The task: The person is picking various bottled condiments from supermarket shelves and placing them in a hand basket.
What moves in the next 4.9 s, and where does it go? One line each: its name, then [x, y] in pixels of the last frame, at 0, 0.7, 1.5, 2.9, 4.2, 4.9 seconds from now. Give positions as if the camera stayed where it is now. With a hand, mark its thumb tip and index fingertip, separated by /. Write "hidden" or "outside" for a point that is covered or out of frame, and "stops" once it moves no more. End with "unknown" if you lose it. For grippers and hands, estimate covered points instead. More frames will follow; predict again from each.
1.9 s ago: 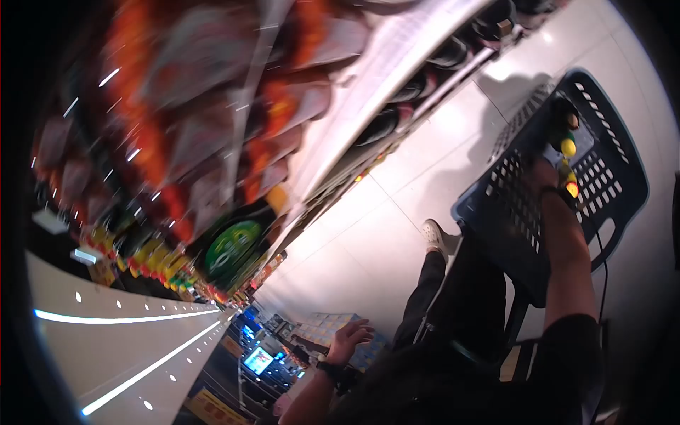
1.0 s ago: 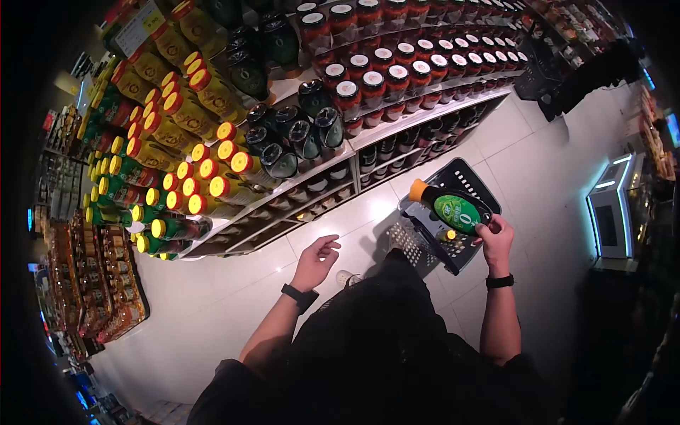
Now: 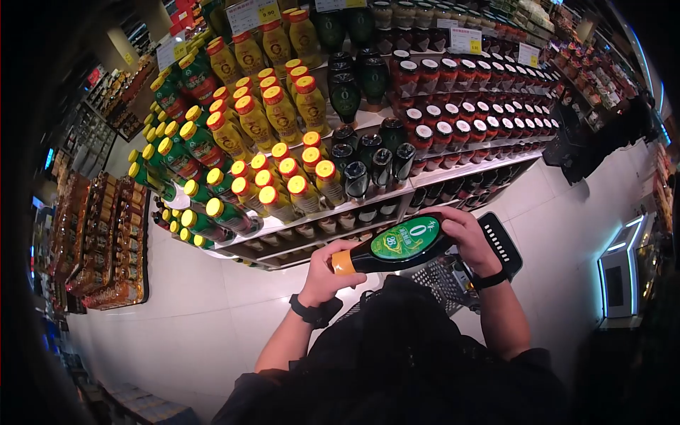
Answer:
dark plastic shopping basket: [491, 250] [491, 250] [491, 250] [491, 250] [491, 250] [481, 259]
dark squeeze bottle with green label and orange cap: [398, 242] [387, 169] [391, 104] [373, 86] stops
left hand: [364, 279]/[360, 248] [351, 179]/[370, 200] [358, 157]/[345, 132] [327, 299]/[329, 296] [318, 330]/[322, 326] [316, 343]/[319, 340]
right hand: [441, 222]/[424, 209] [419, 131]/[413, 145] [413, 86]/[404, 64] [377, 82]/[361, 68] [441, 111]/[439, 100] [473, 298]/[473, 296]

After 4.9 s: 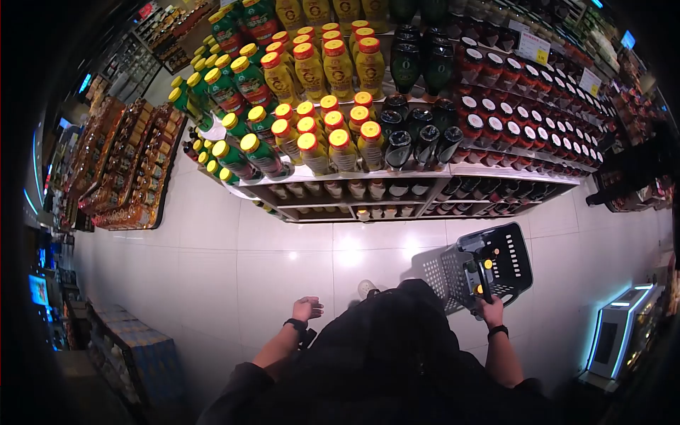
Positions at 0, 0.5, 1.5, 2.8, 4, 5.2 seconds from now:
dark plastic shopping basket: [495, 266] [497, 274] [460, 285] [397, 270] [399, 276] [399, 276]
yellow sauce bottle with red-rimmed cap: [479, 289] [479, 289] [479, 289] [479, 289] [402, 293] [364, 252]
left hand: [314, 301]/[318, 300] [332, 359]/[333, 357] [301, 382]/[301, 379] [229, 296]/[231, 296] [262, 262]/[259, 263] [285, 208]/[299, 211]
right hand: [479, 301]/[479, 299] [474, 296]/[476, 298] [444, 300]/[447, 300] [335, 302]/[342, 306] [402, 288]/[408, 294] [355, 244]/[370, 233]

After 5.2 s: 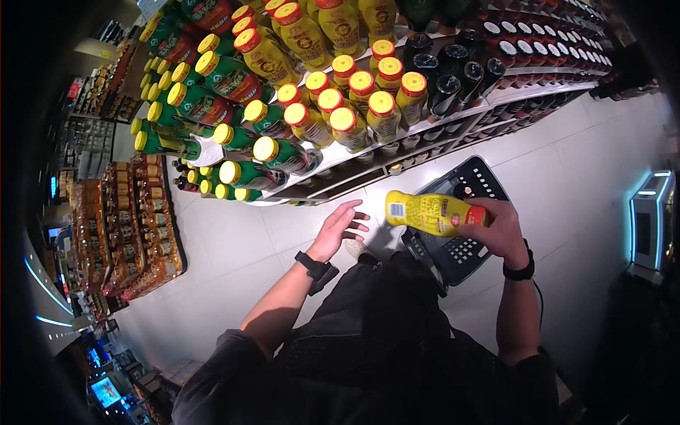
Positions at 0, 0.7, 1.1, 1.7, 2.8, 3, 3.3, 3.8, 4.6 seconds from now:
yellow sauce bottle with red-rimmed cap: [433, 215] [311, 227] [302, 232] [302, 187] [312, 148] [315, 144] [315, 142] [312, 146] [317, 144]
left hand: [351, 210]/[362, 204] [290, 271]/[280, 223] [259, 237]/[286, 240] [268, 242]/[281, 238] [288, 294]/[291, 293] [286, 291]/[290, 289] [284, 286]/[288, 285] [280, 293]/[284, 291] [308, 341]/[311, 340]
right hand: [463, 227]/[468, 206] [333, 199]/[341, 208] [307, 205]/[320, 222] [271, 186]/[301, 167] [288, 158]/[295, 134] [290, 154]/[299, 130] [290, 154]/[302, 133] [279, 157]/[299, 125] [427, 289]/[430, 286]

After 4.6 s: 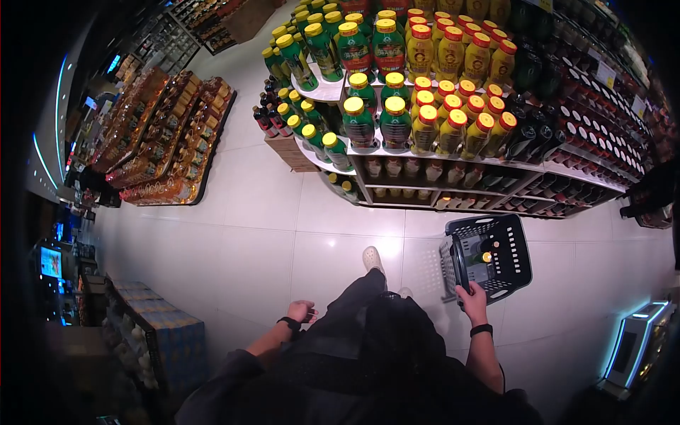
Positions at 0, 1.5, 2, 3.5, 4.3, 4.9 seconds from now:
dark plastic shopping basket: [491, 258] [383, 244] [363, 223] [387, 245] stops
green oyster sauce bottle with yellow cap: [482, 257] [482, 257] [482, 257] [399, 251] [384, 249] [312, 194]
left hand: [311, 304]/[314, 305] [230, 257]/[233, 260] [226, 214]/[229, 217] [247, 177]/[247, 178] [271, 175]/[274, 177] [237, 157]/[254, 125]
right hand: [458, 287]/[460, 288] [357, 265]/[356, 271] [321, 247]/[323, 253] [398, 244]/[405, 251] [381, 244]/[386, 252] [248, 172]/[270, 167]

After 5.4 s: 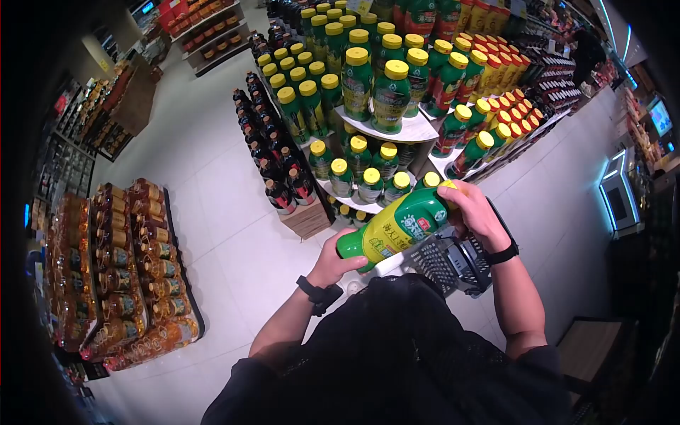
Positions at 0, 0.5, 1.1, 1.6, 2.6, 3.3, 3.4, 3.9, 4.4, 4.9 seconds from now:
dark plastic shopping basket: [467, 255] [467, 255] [467, 255] [467, 255] [467, 255] [467, 255] [474, 243] [475, 241] [455, 255] [432, 268]
green oyster sauce bottle with yellow cap: [396, 227] [392, 216] [446, 152] [440, 100] [426, 102] stops
left hand: [365, 260]/[365, 234] [359, 241]/[373, 234] [395, 182]/[403, 178] [327, 228]/[329, 229] [330, 287]/[327, 285] [321, 304]/[322, 304] [319, 308]/[322, 310] [310, 319]/[313, 318] [321, 393]/[322, 391] [290, 397]/[294, 395]
right hand: [442, 188]/[443, 203] [429, 162]/[438, 183] [472, 114]/[477, 119] [446, 78]/[459, 75] [429, 82]/[437, 66] [481, 204]/[486, 200] [472, 256]/[482, 247] [466, 273]/[469, 279] [448, 310]/[453, 311] [404, 334]/[411, 337]

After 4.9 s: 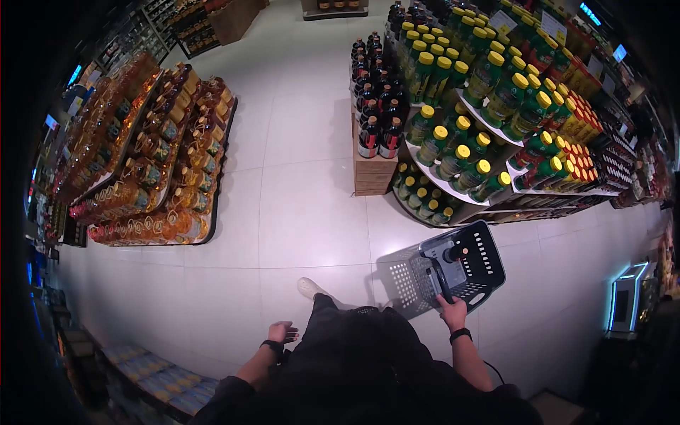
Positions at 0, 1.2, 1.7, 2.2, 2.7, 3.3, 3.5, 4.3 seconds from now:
dark plastic shopping basket: [463, 266] [397, 250] [367, 210] [326, 176] [300, 124] [305, 88] [302, 86] [304, 56]
left hand: [290, 323]/[292, 324] [212, 190]/[215, 192] [223, 140]/[225, 146] [229, 99]/[230, 103] [244, 71]/[246, 75] [273, 36]/[274, 40] [286, 31]/[286, 35] [319, 21]/[319, 24]
right hand: [439, 296]/[442, 302] [359, 245]/[363, 250] [334, 201]/[332, 205] [306, 165]/[302, 170] [285, 114]/[280, 119] [293, 81]/[290, 82] [292, 76]/[289, 79] [302, 43]/[298, 50]

